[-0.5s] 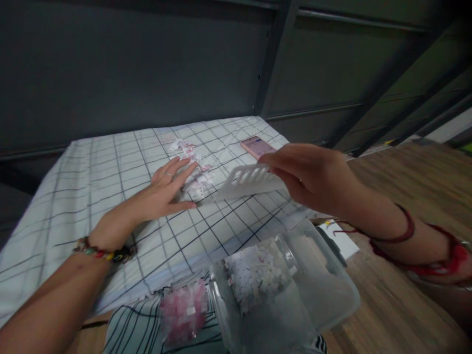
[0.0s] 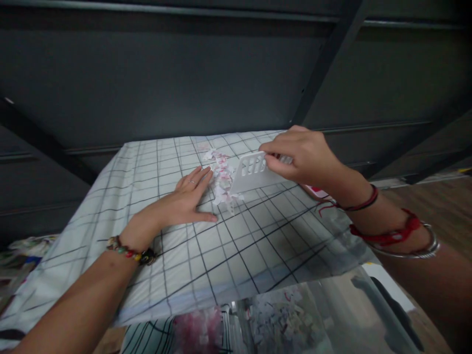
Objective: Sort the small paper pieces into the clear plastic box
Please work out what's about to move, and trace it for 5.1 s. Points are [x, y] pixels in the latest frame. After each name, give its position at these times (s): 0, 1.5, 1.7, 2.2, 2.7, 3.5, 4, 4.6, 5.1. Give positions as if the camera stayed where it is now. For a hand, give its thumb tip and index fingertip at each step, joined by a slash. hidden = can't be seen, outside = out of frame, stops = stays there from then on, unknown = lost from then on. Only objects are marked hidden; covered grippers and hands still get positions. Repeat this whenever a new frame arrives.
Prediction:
white slotted plastic divider: [258, 172] [262, 188] [261, 196] [281, 232] [301, 260] [302, 194] [275, 188] [269, 181] [268, 182]
small clump of white paper pieces: [232, 206] [238, 223] [242, 224] [263, 262] [274, 282] hidden hidden hidden hidden
left hand: [219, 220]/[213, 172] [228, 224]/[235, 204] [221, 219]/[230, 202] [220, 217]/[231, 201] [223, 232]/[235, 192] [230, 233]/[237, 186] [227, 234]/[229, 183] stops
right hand: [267, 155]/[264, 161] [280, 175]/[276, 178] [281, 182]/[275, 186] [307, 210]/[297, 222] [332, 229]/[321, 243] [330, 180]/[319, 180] [301, 174]/[298, 181] [288, 175]/[285, 181] [287, 174]/[284, 180]

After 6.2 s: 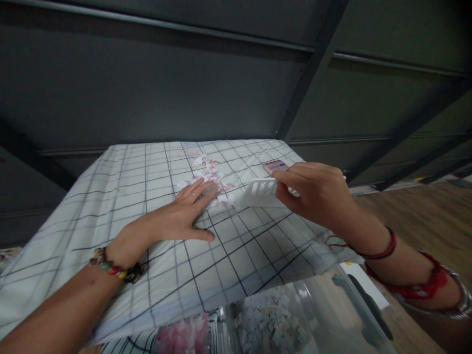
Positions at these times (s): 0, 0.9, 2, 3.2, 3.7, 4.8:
white slotted plastic divider: [260, 194] [267, 186] [264, 195] [264, 179] [255, 199] [256, 235]
left hand: [214, 239]/[218, 189] [215, 239]/[218, 190] [214, 238]/[217, 191] [215, 240]/[219, 190] [207, 243]/[215, 186] [191, 259]/[191, 201]
right hand: [281, 182]/[278, 188] [282, 176]/[279, 181] [285, 182]/[284, 189] [280, 165]/[277, 168] [276, 193]/[269, 194] [279, 233]/[271, 224]

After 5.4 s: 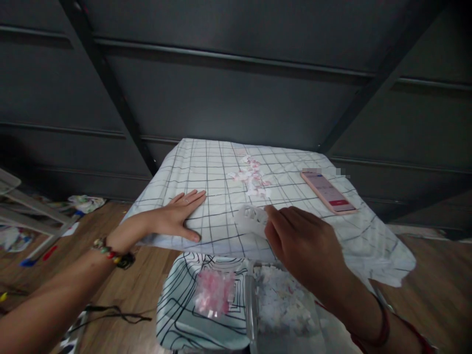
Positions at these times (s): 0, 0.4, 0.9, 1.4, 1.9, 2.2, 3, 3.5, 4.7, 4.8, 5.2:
white slotted plastic divider: [253, 221] [225, 257] [283, 182] [284, 166] [285, 171] [288, 173] [295, 174] [298, 175] [290, 174] [288, 174] [281, 175]
small clump of white paper pieces: hidden hidden hidden hidden [267, 189] [267, 189] [267, 189] [267, 189] [260, 195] stops
left hand: [199, 241]/[207, 197] [198, 243]/[206, 198] [231, 206]/[226, 175] [249, 199]/[248, 167] unknown
right hand: [275, 217]/[266, 213] [249, 252]/[238, 247] [300, 173]/[294, 174] [294, 156]/[286, 156] [299, 161]/[290, 164] [299, 163]/[293, 168] [305, 164]/[300, 168] [311, 164]/[306, 168] [302, 166]/[296, 168] [299, 167]/[295, 168] [292, 169]/[286, 169]

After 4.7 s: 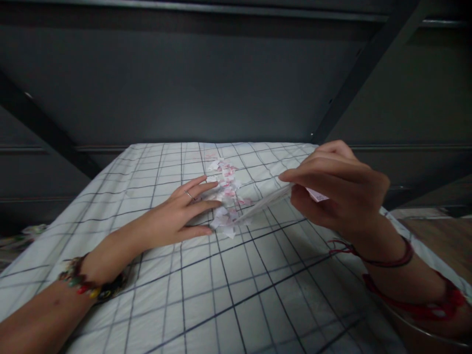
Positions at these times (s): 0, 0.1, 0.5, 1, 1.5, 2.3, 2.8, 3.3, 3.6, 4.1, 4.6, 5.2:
white slotted plastic divider: [270, 201] [266, 202] [253, 203] [270, 211] [280, 198] [274, 198] [269, 196] [273, 198] [267, 198] [265, 198] [272, 199] [276, 198]
small clump of white paper pieces: [231, 230] [231, 231] [231, 231] [242, 243] [246, 239] [246, 239] [246, 239] [248, 237] stops
left hand: [212, 231]/[222, 205] [218, 226]/[220, 217] [216, 221]/[210, 221] [213, 218]/[210, 221] [216, 250]/[215, 225] stops
right hand: [290, 184]/[280, 189] [286, 185]/[278, 190] [272, 189]/[262, 193] [287, 192]/[277, 203] [299, 178]/[296, 185] [296, 181]/[290, 187] [291, 181]/[285, 189] [295, 182]/[290, 191] [292, 183]/[287, 192] [284, 185]/[278, 190] [288, 183]/[284, 190] [301, 182]/[297, 192]

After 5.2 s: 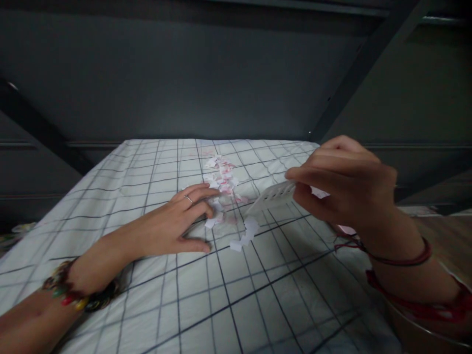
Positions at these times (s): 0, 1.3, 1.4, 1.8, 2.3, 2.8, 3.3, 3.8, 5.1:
white slotted plastic divider: [274, 197] [299, 284] [303, 279] [300, 315] hidden hidden [234, 197] [242, 196] [251, 207]
small clump of white paper pieces: [246, 235] [270, 288] [270, 289] [267, 306] hidden hidden hidden hidden hidden
left hand: [212, 251]/[213, 223] [210, 267]/[214, 234] [212, 272]/[215, 239] [215, 279]/[218, 244] [216, 290]/[219, 253] [217, 262]/[214, 235] [203, 242]/[202, 204] [204, 237]/[204, 206] [206, 242]/[217, 224]
right hand: [300, 181]/[295, 191] [341, 256]/[327, 269] [353, 256]/[340, 269] [371, 309]/[348, 318] unknown

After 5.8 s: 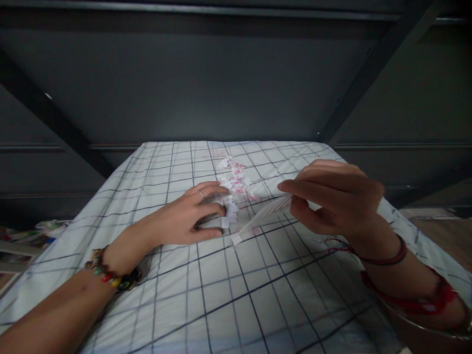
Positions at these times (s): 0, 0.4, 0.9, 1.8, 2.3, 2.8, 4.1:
white slotted plastic divider: [268, 212] [266, 204] [273, 207] [268, 207] [273, 210] [267, 212] [276, 197]
single white paper scrap: [236, 239] [236, 226] [240, 233] [236, 234] [238, 229] [238, 228] [242, 229]
left hand: [224, 233]/[225, 220] [222, 230]/[225, 220] [225, 242]/[239, 231] [228, 245]/[237, 240] [225, 236]/[232, 237] [223, 236]/[227, 239] [225, 232]/[235, 226]
right hand: [290, 194]/[278, 198] [287, 188]/[278, 189] [294, 187]/[286, 191] [294, 188]/[283, 194] [294, 190]/[287, 198] [287, 194]/[279, 198] [300, 182]/[295, 187]

